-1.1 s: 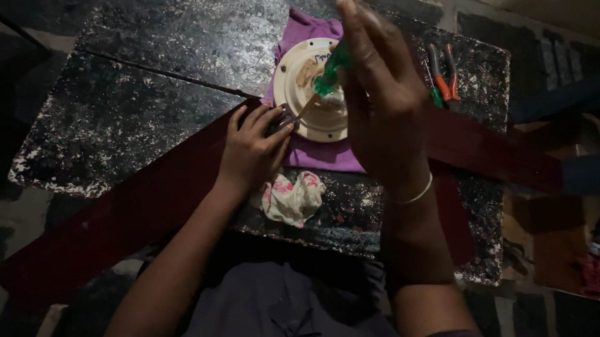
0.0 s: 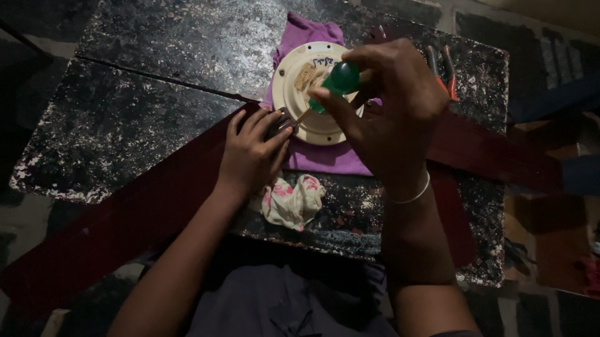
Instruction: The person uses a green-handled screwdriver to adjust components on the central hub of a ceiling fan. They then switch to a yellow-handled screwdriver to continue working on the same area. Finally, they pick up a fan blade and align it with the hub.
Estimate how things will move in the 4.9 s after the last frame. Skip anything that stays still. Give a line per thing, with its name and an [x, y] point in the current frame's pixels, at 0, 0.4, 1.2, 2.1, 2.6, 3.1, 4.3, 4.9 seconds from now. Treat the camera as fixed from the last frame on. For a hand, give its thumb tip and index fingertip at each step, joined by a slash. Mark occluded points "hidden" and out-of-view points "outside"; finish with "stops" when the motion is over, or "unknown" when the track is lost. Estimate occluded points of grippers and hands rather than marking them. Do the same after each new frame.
green-handled screwdriver: [325, 94] [326, 85] [316, 90] [314, 93] [315, 94] [314, 97] [318, 93] [323, 97]
right hand: [319, 85]/[345, 56] [336, 67]/[342, 26] [325, 78]/[334, 35] [320, 80]/[323, 42] [316, 75]/[327, 35] [307, 85]/[319, 47] [318, 74]/[334, 32] [318, 66]/[342, 34]

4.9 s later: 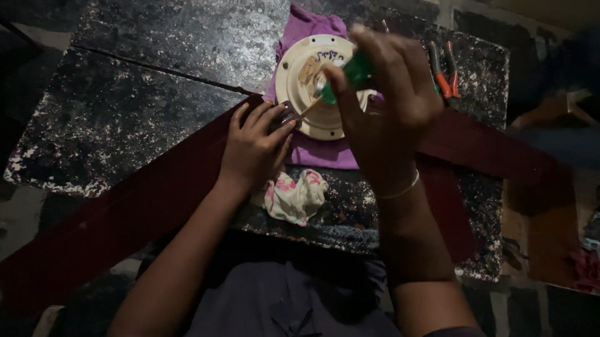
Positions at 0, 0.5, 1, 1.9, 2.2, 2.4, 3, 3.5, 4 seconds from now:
right hand: [326, 60]/[353, 28] [332, 67]/[352, 41] [325, 66]/[347, 30] [330, 74]/[342, 37] [325, 72]/[349, 26] [329, 65]/[348, 32] [332, 72]/[356, 30] [332, 69]/[356, 32] [318, 85]/[347, 54]

